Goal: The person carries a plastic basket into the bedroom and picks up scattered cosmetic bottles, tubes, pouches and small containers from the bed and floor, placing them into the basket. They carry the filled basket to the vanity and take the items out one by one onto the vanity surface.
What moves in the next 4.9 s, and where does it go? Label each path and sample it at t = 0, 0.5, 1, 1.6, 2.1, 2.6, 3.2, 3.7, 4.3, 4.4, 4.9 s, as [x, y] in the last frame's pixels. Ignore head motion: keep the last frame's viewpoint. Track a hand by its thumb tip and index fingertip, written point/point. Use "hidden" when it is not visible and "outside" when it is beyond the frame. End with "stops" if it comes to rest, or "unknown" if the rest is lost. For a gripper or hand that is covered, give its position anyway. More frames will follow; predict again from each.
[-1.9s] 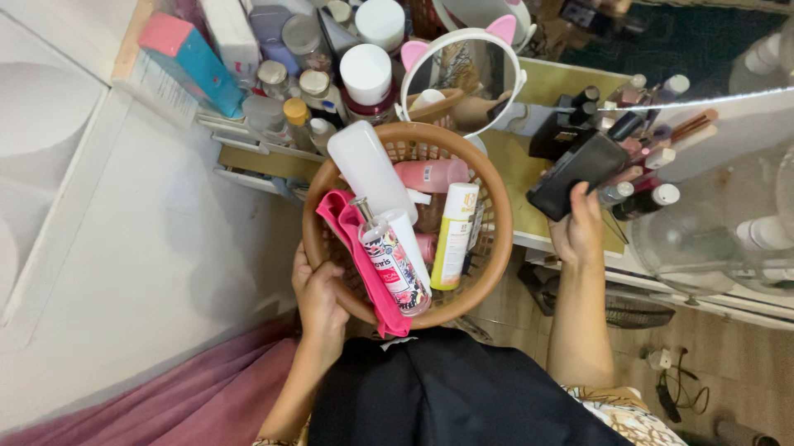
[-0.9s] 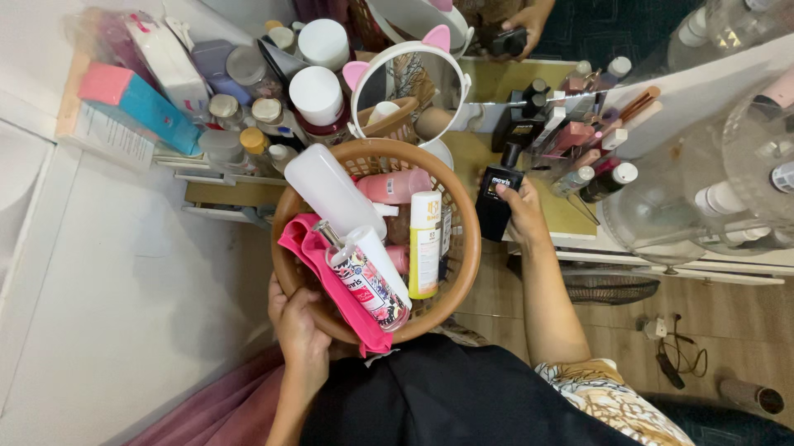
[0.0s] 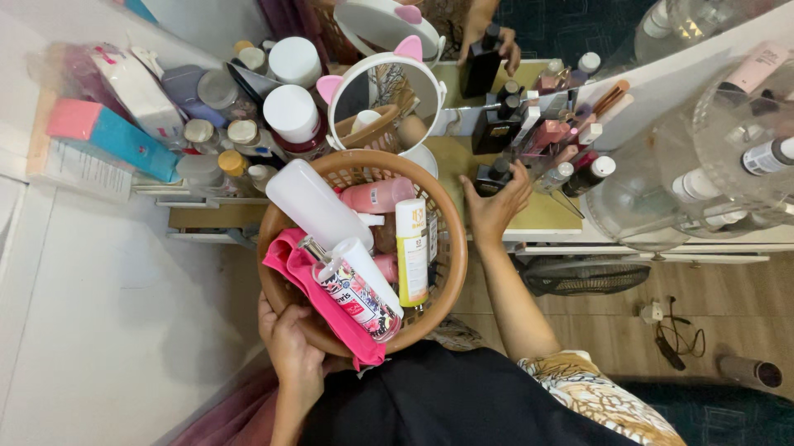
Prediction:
brown plastic basket: [362, 253] [363, 254] [370, 250] [380, 244] [378, 247] [373, 253] [370, 256] [373, 256] [382, 251] stops
black perfume bottle: [493, 180] [500, 152] [492, 144] [502, 142] stops
pink patterned spray bottle: [356, 297] [356, 297] [356, 297] [366, 293] [464, 212] [469, 154] [466, 145] [476, 129] stops
yellow and white bottle: [412, 253] [412, 253] [412, 253] [412, 253] [412, 253] [412, 253] [412, 253] [412, 253] [412, 253] [412, 253] [426, 270]
left hand: [304, 309]/[282, 276] [305, 309]/[283, 278] [309, 305]/[288, 277] [318, 303]/[293, 267] [319, 304]/[297, 274] [316, 307]/[293, 275] [313, 310]/[290, 281] [315, 310]/[290, 278] [320, 305]/[297, 276] [323, 307]/[300, 276] [325, 300]/[307, 272]
right hand: [463, 181]/[510, 165] [477, 164]/[523, 150] [483, 161]/[530, 146] [358, 312]/[363, 250] [471, 220]/[475, 167] [455, 163]/[483, 144] [441, 176]/[451, 157] [455, 161]/[456, 144] [492, 150]/[492, 144] [499, 165]/[497, 154] [429, 271]/[436, 226]

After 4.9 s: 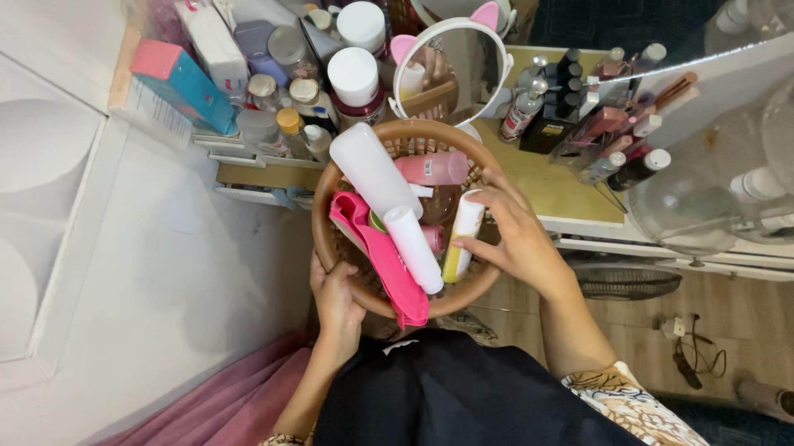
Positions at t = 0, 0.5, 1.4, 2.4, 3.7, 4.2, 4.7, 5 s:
brown plastic basket: [413, 219] [414, 211] [434, 233] [501, 225] [501, 229] [504, 228] [497, 229] [494, 230]
yellow and white bottle: [463, 237] [460, 282] [550, 253] [705, 270] [674, 253] [662, 258] [688, 248] [697, 237]
clear rotating cosmetics organizer: [729, 167] [729, 167] [729, 167] [729, 167] outside outside outside outside
left hand: [351, 265]/[336, 236] [354, 264]/[334, 229] [378, 284]/[355, 247] [455, 283]/[427, 228] [449, 285]/[424, 242] [453, 283]/[429, 239] [445, 285]/[423, 241] [444, 285]/[424, 244]
right hand: [460, 243]/[474, 199] [465, 289]/[456, 229] [563, 229]/[541, 219] [693, 268]/[697, 264] [664, 247]/[699, 239] [653, 254]/[695, 243] [658, 245]/[678, 248] [670, 232]/[692, 231]

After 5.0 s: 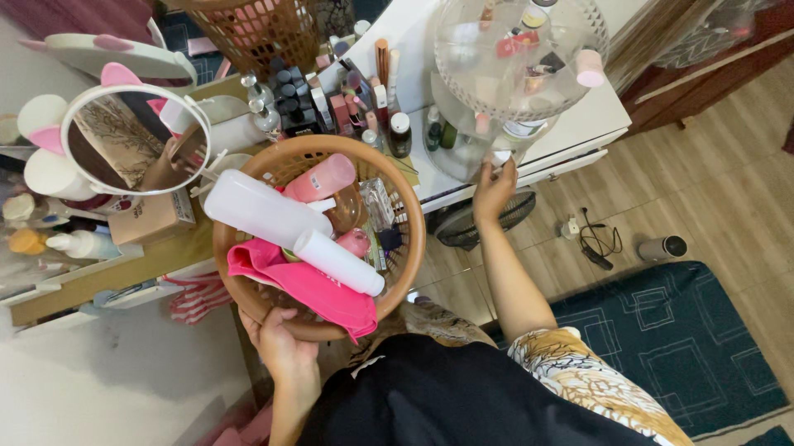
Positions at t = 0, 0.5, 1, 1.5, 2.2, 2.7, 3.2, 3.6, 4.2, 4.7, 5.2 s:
brown plastic basket: [319, 238] [322, 240] [323, 242] [322, 240] [323, 242] [334, 232] [336, 231] [321, 238] [328, 240] [335, 239] [329, 244]
pink bottle: [319, 180] [319, 180] [319, 180] [319, 180] [319, 180] [335, 175] [379, 161] [522, 177] [494, 194] [462, 184] [500, 194]
right hand: [487, 162]/[501, 154] [488, 147]/[501, 141] [490, 146]/[497, 138] [477, 159]/[478, 142] [482, 163]/[485, 142] [378, 197]/[351, 173] [397, 186]/[394, 137] [561, 177]/[554, 166] [479, 226]/[479, 185] [446, 195]/[460, 176] [478, 192]/[503, 183]

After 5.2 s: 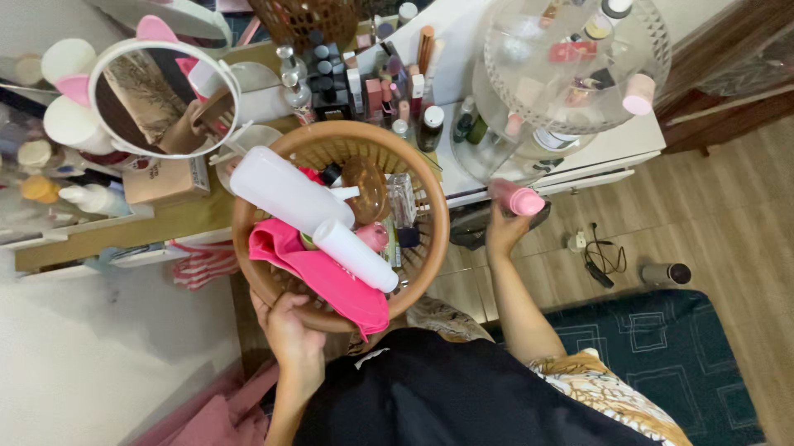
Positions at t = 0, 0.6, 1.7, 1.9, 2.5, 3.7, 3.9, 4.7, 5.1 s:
brown plastic basket: [340, 227] [338, 227] [352, 218] [349, 217] [339, 218] [336, 225] [336, 225] [350, 222] [360, 213]
pink bottle: [516, 198] [511, 163] [495, 160] stops
slim white bottle: [356, 256] [356, 256] [353, 254] [348, 251] [560, 225] [558, 165] [541, 173] [548, 168] [548, 168]
left hand: [301, 299]/[267, 269] [299, 298]/[263, 264] [309, 291]/[275, 260] [307, 289]/[273, 256] [300, 290]/[266, 257] [300, 297]/[270, 267] [302, 297]/[269, 267] [309, 293]/[273, 261] [316, 284]/[288, 256]
right hand: [495, 194]/[522, 188] [495, 171]/[521, 157] [358, 276]/[361, 229] [357, 270]/[361, 234] [557, 236]/[560, 208] [536, 171]/[564, 163] [532, 176]/[549, 165] [531, 187]/[536, 188] [355, 226]/[355, 172]

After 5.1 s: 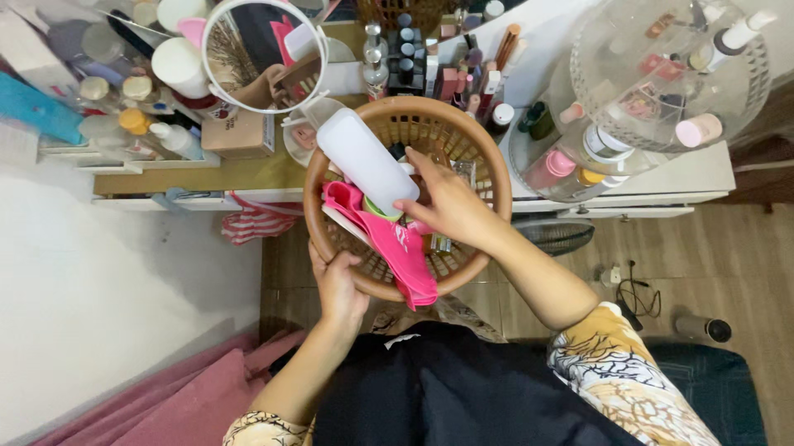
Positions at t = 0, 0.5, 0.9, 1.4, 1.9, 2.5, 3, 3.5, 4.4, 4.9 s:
brown plastic basket: [407, 198] [409, 197] [415, 191] [411, 183] [410, 165] [401, 172] [406, 172] [399, 170] [474, 267] [544, 286]
translucent white plastic case: [367, 161] [380, 153] [499, 106] [499, 167] [515, 138] [457, 144] [639, 266] stops
bright pink fabric pouch: [391, 243] [391, 243] [391, 243] [391, 243] [391, 243] [391, 243] [361, 205] [399, 146] [577, 190] [726, 262]
left hand: [354, 258]/[331, 227] [357, 258]/[331, 225] [359, 253]/[336, 216] [353, 237]/[331, 198] [354, 213]/[334, 178] [343, 222]/[324, 192] [347, 217]/[324, 189] [339, 216]/[319, 181] [410, 301]/[404, 261] [481, 304]/[480, 290]
right hand: [404, 207]/[414, 155] [415, 198]/[416, 168] [509, 166]/[506, 137] [527, 210]/[520, 188] [525, 188]/[515, 175] [466, 181]/[485, 158] [377, 259]/[387, 211] [458, 197]/[454, 183] [614, 241]/[613, 222] [744, 311]/[746, 290]

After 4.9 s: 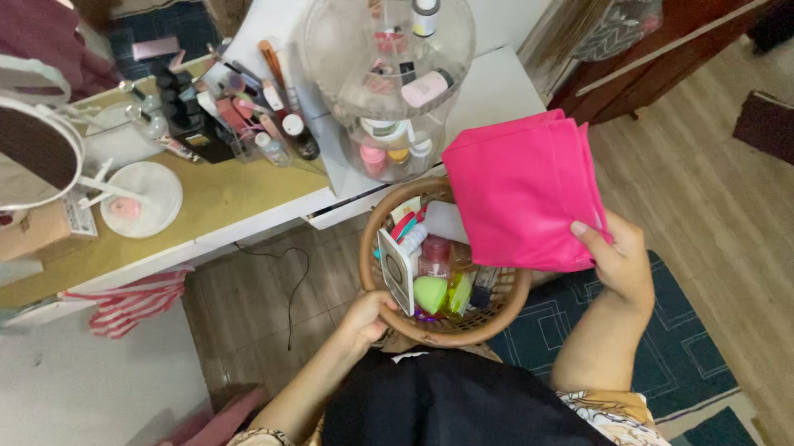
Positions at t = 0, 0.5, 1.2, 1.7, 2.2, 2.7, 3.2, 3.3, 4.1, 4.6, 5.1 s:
brown plastic basket: [445, 261] [478, 251] [479, 241] [475, 240] [472, 238] [468, 244] [423, 260] [418, 260] [401, 269] [398, 266] [393, 264]
translucent white plastic case: [449, 223] [449, 223] [449, 223] [535, 161] [514, 104] [521, 105] stops
bright pink fabric pouch: [526, 193] [581, 88] [477, 105] stops
flat white compact with black ring: [396, 271] [396, 271] [396, 271] [396, 271] [396, 271] [423, 248] [395, 203] [378, 183] [347, 153] [360, 152] [355, 157]
left hand: [394, 300]/[392, 287] [425, 280]/[422, 262] [428, 272]/[425, 259] [422, 269]/[417, 257] [421, 271]/[415, 255] [420, 276]/[416, 259] [387, 299]/[380, 289] [380, 301]/[372, 289] [359, 307]/[356, 288] [357, 306]/[353, 289] [353, 304]/[350, 292]
right hand: [577, 226]/[573, 207] [600, 120]/[598, 107] [516, 135]/[519, 121] [537, 195]/[537, 157] [499, 130]/[517, 91] [436, 243]/[434, 225] [412, 202]/[412, 185] [389, 189]/[391, 167] [342, 178]/[346, 158] [349, 177]/[359, 148] [336, 183]/[355, 155]

